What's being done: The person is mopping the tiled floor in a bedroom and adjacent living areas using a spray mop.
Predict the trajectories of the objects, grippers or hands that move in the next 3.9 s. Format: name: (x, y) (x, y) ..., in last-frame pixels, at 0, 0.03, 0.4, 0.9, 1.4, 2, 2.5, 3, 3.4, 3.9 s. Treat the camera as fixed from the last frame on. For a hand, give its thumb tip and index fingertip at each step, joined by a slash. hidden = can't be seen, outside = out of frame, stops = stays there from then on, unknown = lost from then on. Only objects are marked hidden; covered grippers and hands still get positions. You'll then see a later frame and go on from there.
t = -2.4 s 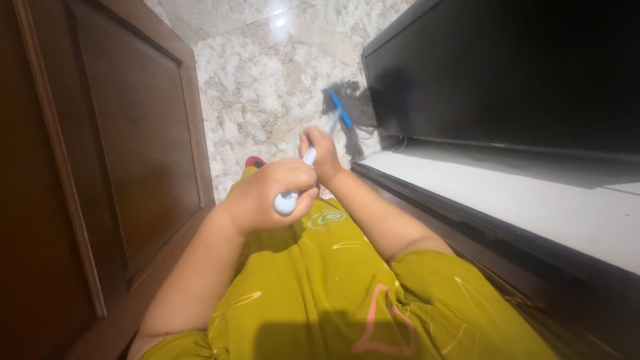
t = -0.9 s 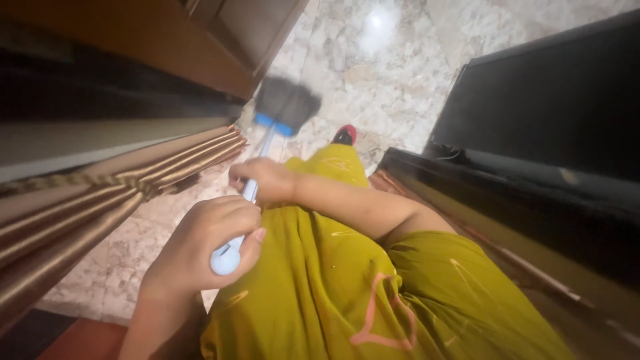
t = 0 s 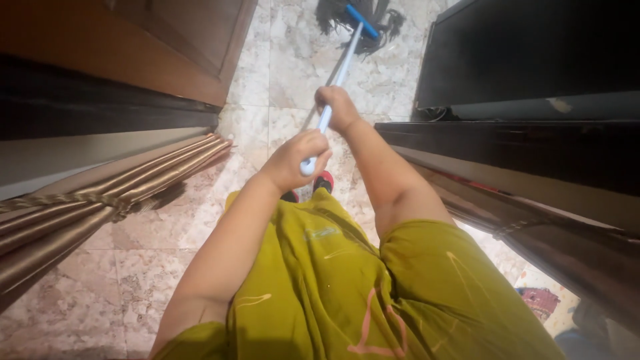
blue and white mop with dark strings: (338, 82) (339, 84) (316, 160) (396, 106) (370, 81) (297, 214) (332, 219) (254, 290) (305, 318) (370, 308)
left hand: (328, 154)/(320, 153) (327, 158)/(319, 158) (316, 225)/(308, 226) (389, 165)/(384, 164) (377, 151)/(372, 150) (358, 255)/(351, 255) (332, 322)/(323, 323) outside outside outside
right hand: (318, 105)/(319, 102) (317, 109)/(317, 105) (284, 174)/(284, 169) (368, 116)/(367, 117) (342, 102)/(343, 99) (274, 220)/(270, 217) (313, 203)/(315, 213) (242, 272)/(242, 270) (288, 300)/(282, 298) (351, 280)/(350, 276)

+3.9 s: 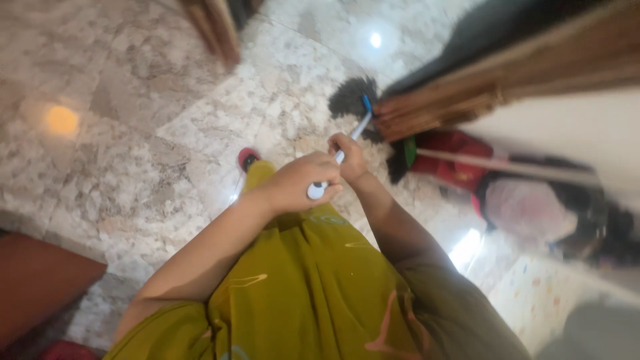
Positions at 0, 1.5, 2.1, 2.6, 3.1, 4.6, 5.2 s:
blue and white mop with dark strings: (348, 143) outside outside outside outside hidden hidden
left hand: (339, 193)/(332, 185) outside outside outside outside unknown
right hand: (331, 151)/(331, 143) outside outside outside outside unknown

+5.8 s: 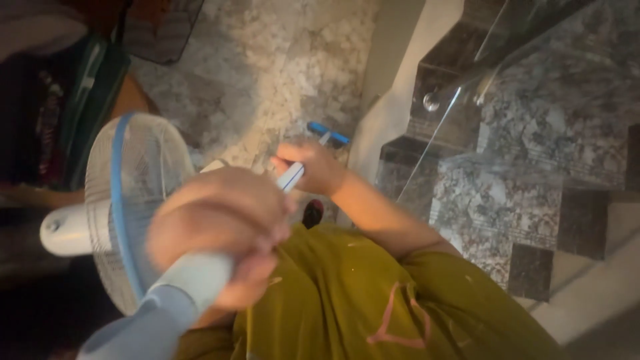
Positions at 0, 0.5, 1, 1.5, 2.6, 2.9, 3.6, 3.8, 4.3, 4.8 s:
blue and white mop with dark strings: (299, 168) (281, 109) outside outside outside outside outside outside outside outside
left hand: (273, 257)/(251, 243) (213, 151)/(233, 148) (253, 25)/(243, 20) outside outside outside outside outside outside outside
right hand: (276, 162)/(290, 164) (265, 126)/(278, 129) (225, 29)/(233, 23) (223, 34)/(234, 36) outside outside outside outside outside outside

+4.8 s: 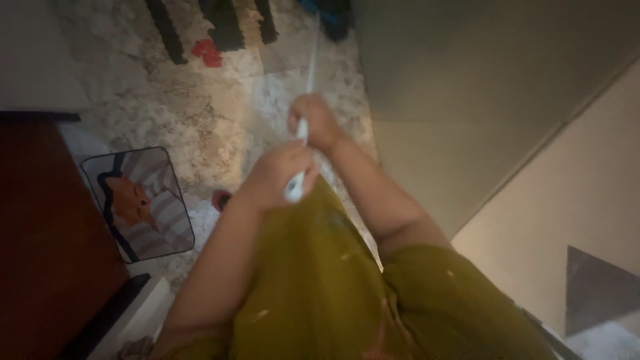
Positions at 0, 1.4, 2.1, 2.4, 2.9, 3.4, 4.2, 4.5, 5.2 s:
blue and white mop with dark strings: (306, 105) (323, 257) (357, 212) (361, 237) (363, 239) (356, 215) (305, 342) outside (316, 295)
left hand: (314, 171)/(308, 172) (333, 348)/(329, 351) (381, 287)/(377, 291) (391, 316)/(390, 319) (396, 316)/(392, 322) (387, 285)/(382, 290) outside outside (362, 356)/outside
right hand: (292, 124)/(298, 123) (307, 248)/(314, 249) (341, 210)/(345, 210) (342, 237)/(351, 237) (347, 239)/(356, 239) (342, 214)/(350, 214) (308, 329)/(309, 321) (301, 352)/(300, 349) (309, 276)/(315, 275)

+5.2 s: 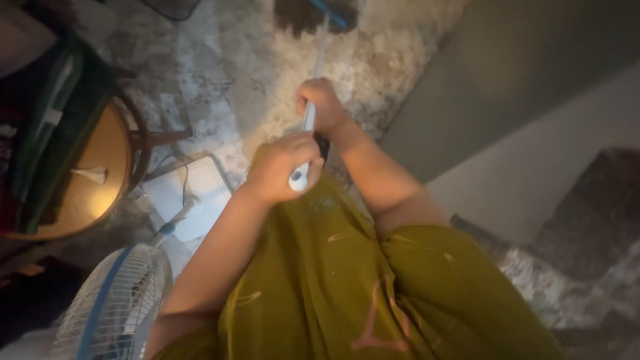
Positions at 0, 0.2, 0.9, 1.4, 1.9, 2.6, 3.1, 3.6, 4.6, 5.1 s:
blue and white mop with dark strings: (313, 95) (333, 128) (359, 167) (361, 183) (370, 116) (236, 203) (303, 239) (329, 212) (413, 66) (415, 59)
left hand: (320, 163)/(312, 163) (330, 198)/(324, 196) (350, 231)/(346, 229) (371, 247)/(364, 246) (366, 179)/(364, 176) (289, 262)/(283, 264) (298, 317)/(288, 318) (325, 287)/(318, 288) (414, 125)/(410, 124) (413, 117)/(408, 117)
right hand: (298, 104)/(306, 105) (318, 133)/(323, 139) (335, 166)/(341, 170) (327, 180)/(334, 181) (347, 119)/(354, 121) (219, 200)/(231, 198) (286, 231)/(296, 235) (314, 195)/(318, 199) (382, 81)/(390, 83) (387, 76)/(396, 78)

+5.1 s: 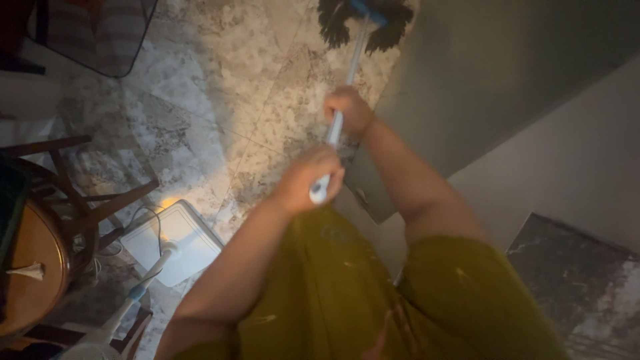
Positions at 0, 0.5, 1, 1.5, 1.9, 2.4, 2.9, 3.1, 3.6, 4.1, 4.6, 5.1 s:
blue and white mop with dark strings: (342, 102) (257, 158) (275, 170) (330, 117) (351, 93) (298, 123) (211, 220) (207, 284) (198, 341) (288, 246) (220, 323) (229, 357)
left hand: (340, 174)/(333, 176) (289, 244)/(278, 247) (295, 269)/(279, 272) (335, 196)/(328, 195) (356, 165)/(351, 163) (308, 206)/(298, 210) (263, 302)/(253, 308) outside outside (275, 352)/(262, 358) outside outside
right hand: (325, 114)/(334, 116) (236, 164)/(250, 164) (258, 172)/(266, 180) (312, 122)/(325, 125) (335, 96)/(343, 103) (280, 130)/(286, 130) (207, 217)/(213, 216) (203, 271)/(208, 267) (202, 303)/(217, 300) (287, 220)/(291, 224) (225, 267)/(234, 279) (232, 297)/(241, 299)

